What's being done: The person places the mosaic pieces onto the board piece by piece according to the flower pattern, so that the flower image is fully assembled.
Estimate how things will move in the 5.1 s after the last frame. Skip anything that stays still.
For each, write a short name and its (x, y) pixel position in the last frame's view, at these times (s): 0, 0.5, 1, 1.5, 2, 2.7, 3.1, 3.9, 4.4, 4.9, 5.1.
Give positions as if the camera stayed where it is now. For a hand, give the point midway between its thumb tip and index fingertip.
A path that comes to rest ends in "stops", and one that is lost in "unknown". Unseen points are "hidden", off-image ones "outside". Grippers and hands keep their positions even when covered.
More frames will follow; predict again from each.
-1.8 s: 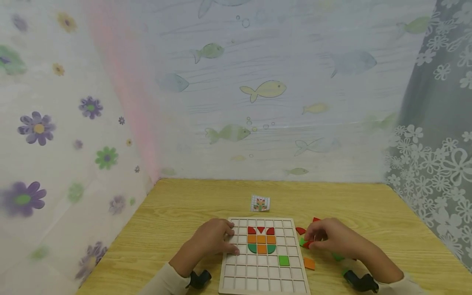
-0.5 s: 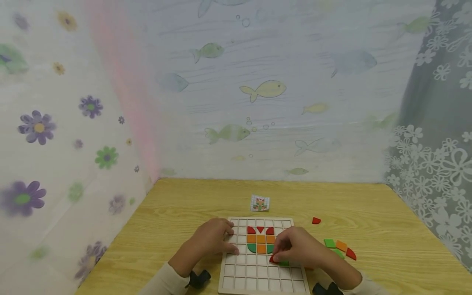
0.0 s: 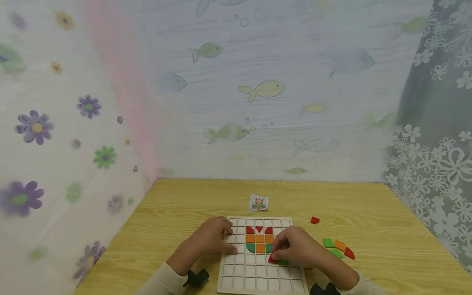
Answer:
right hand: (268, 255) (268, 256) (267, 257) (267, 257) (272, 249) (289, 238) (305, 238) (327, 234) (333, 242) (327, 242) (325, 242)

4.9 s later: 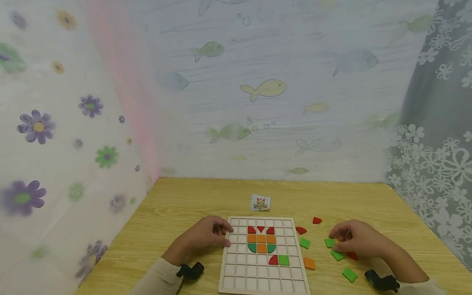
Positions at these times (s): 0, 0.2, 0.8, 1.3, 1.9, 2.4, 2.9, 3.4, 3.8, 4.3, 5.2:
green square tile: (330, 243) (330, 243) (328, 242) (319, 237) (300, 237) (285, 243) (273, 249) (266, 254) (264, 257) stops
right hand: (329, 242) (326, 242) (324, 240) (316, 234) (297, 235) (281, 240) (271, 245) (263, 250) (260, 254) (259, 256) (259, 258)

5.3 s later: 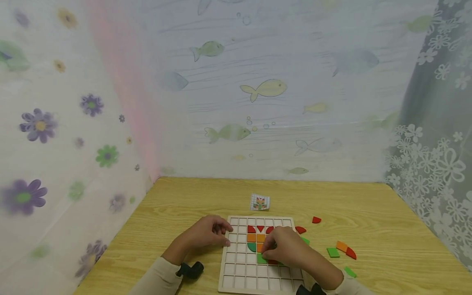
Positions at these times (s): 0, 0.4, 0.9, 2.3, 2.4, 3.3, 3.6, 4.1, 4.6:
red quarter-circle tile: (301, 229) (301, 229) hidden (300, 228) (300, 228) (294, 226) (285, 231) (272, 237) (261, 244)
right hand: (259, 257) (259, 254) (274, 233) (296, 229) (298, 229) (290, 225) (281, 228) (268, 235) (257, 241)

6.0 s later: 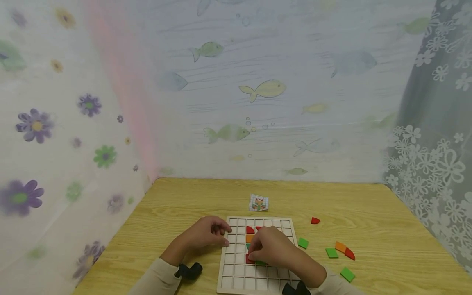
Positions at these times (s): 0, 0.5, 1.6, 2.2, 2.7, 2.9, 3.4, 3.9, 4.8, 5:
green square tile: (303, 243) (303, 243) (303, 243) (303, 243) (303, 243) (303, 243) (302, 242) (302, 238) (277, 233) (273, 234)
right hand: (245, 258) (246, 260) (261, 246) (287, 237) (300, 239) (299, 243) (299, 245) (300, 240) (274, 235) (270, 236)

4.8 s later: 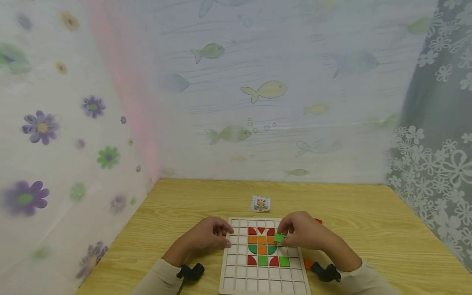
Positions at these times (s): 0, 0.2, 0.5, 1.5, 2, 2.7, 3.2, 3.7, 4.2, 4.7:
green square tile: (279, 238) (275, 239) (265, 242) (244, 257) stops
right hand: (276, 239) (272, 241) (262, 244) (242, 258) (238, 261) (239, 261) (239, 261) (245, 258) (259, 256) (280, 250)

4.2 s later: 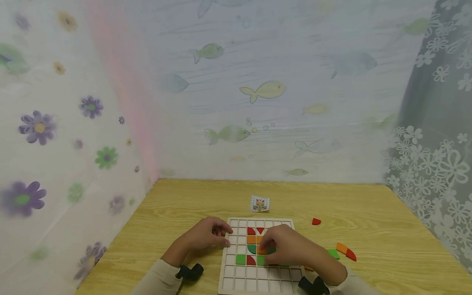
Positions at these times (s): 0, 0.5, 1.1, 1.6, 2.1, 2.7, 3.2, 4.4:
red quarter-circle tile: (316, 221) (316, 221) (316, 221) (317, 225) (316, 232) (315, 232) (304, 233) (275, 246)
right hand: (258, 256) (279, 249) (313, 229) (315, 228) (314, 232) (313, 234) (301, 235) (271, 250)

